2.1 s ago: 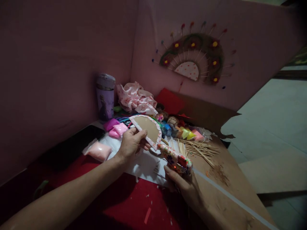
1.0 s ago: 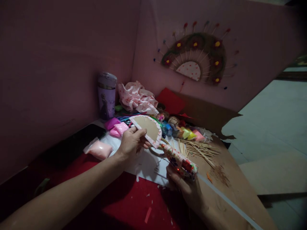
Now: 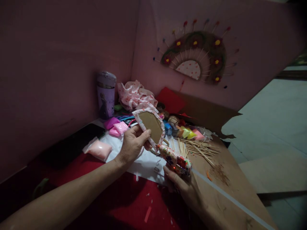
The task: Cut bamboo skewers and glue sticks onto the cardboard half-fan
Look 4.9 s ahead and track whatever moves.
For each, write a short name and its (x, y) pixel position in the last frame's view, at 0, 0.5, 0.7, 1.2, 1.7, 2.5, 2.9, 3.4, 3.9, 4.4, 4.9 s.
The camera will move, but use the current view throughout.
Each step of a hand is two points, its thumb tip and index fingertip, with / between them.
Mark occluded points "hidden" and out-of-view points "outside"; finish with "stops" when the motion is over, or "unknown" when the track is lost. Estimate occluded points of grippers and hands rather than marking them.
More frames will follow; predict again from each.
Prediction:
left hand: (154, 131)/(150, 134) (154, 130)/(149, 133) (154, 130)/(150, 134) (153, 131)/(149, 134) (152, 129)/(147, 132) (147, 129)/(146, 131) (150, 130)/(148, 131) stops

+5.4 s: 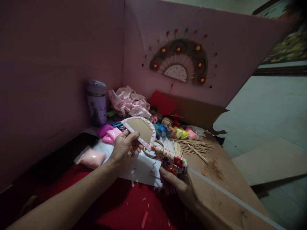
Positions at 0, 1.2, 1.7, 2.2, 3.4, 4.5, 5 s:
floral hot glue gun: (172, 161) (171, 160) (174, 160) (171, 161) (170, 163) (172, 162) (179, 158)
right hand: (161, 168)/(165, 185) (162, 170)/(162, 184) (163, 168)/(163, 183) (161, 167)/(164, 183) (159, 170)/(160, 182) (161, 168)/(160, 176) (165, 161)/(166, 177)

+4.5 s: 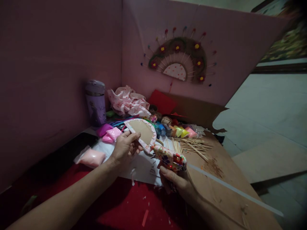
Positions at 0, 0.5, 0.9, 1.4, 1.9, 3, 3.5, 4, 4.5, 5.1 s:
floral hot glue gun: (171, 159) (178, 155) (177, 153) (178, 146) (233, 170) (221, 178) stops
bamboo skewer: hidden hidden hidden hidden hidden hidden (176, 148) (198, 139) (189, 159) (188, 157)
left hand: (142, 134)/(138, 136) (142, 134)/(138, 135) (143, 134)/(140, 134) (141, 134)/(139, 136) (142, 135)/(140, 136) (146, 136)/(144, 137) (147, 137)/(143, 139) (143, 135)/(140, 135) (146, 137)/(145, 140) (146, 138)/(146, 141)
right hand: (161, 166)/(160, 175) (165, 160)/(166, 175) (164, 156)/(164, 170) (167, 148)/(167, 165) (220, 172)/(227, 175) (187, 157)/(186, 164) (182, 157)/(178, 152) (190, 137)/(190, 138) (179, 152)/(180, 152) (182, 151)/(180, 147)

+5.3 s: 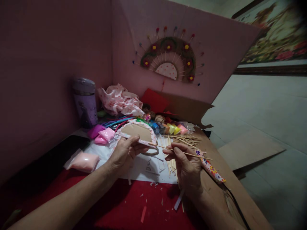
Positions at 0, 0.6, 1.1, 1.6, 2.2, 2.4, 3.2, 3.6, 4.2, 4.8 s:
cardboard half-fan with pink fabric trim: (137, 132) (136, 133) (136, 132) (136, 133) (143, 133) (151, 138) (160, 162) (155, 170) (156, 171) (155, 174)
bamboo skewer: (181, 152) (179, 152) (178, 153) (177, 153) (185, 147) (192, 146) (151, 121) (133, 128) (137, 130) (139, 133)
left hand: (141, 137)/(142, 139) (140, 137)/(140, 139) (140, 137)/(141, 139) (140, 137)/(140, 138) (145, 138)/(149, 142) (151, 142)/(161, 149) (143, 135)/(148, 135) (150, 144)/(154, 145) (152, 146)/(153, 147) (152, 149)/(152, 149)
right hand: (175, 147)/(173, 144) (174, 149)/(172, 146) (173, 150)/(171, 147) (172, 150)/(171, 147) (152, 155)/(150, 146) (155, 151)/(150, 150) (163, 151)/(162, 155) (157, 159)/(155, 164) (158, 160)/(158, 167) (157, 161)/(159, 169)

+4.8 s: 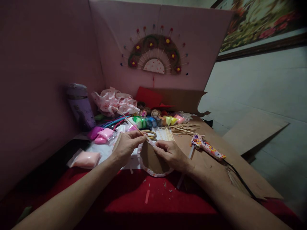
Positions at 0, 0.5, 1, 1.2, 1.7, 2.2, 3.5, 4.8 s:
cardboard half-fan with pink fabric trim: (153, 160) (154, 162) (154, 167) (157, 166) (158, 166) (158, 167) stops
right hand: (154, 148)/(158, 155) (148, 143)/(152, 149) (149, 144)/(152, 150) (151, 143)/(153, 149) (152, 145)/(154, 150) stops

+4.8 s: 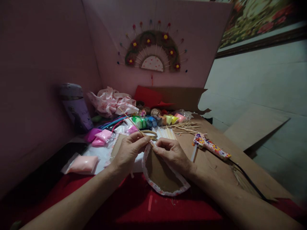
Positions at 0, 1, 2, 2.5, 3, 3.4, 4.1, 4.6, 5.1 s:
bamboo skewer: (134, 125) (140, 121) (144, 123) (145, 122) (143, 122) (139, 119) (131, 117) (139, 117) (142, 118)
left hand: (151, 138)/(148, 142) (151, 140)/(153, 139) (150, 140)/(155, 138) (152, 141)/(154, 138) (146, 133)/(148, 145) (150, 139)/(151, 141) (147, 135)/(150, 140) (151, 138)/(151, 142) (151, 139)/(150, 142)
right hand: (153, 148)/(157, 153) (156, 145)/(158, 149) (158, 143)/(160, 148) (159, 143)/(160, 148) (157, 144)/(160, 148) (157, 145)/(159, 150) (158, 152)/(159, 158) (157, 146)/(159, 153) (158, 145)/(160, 152)

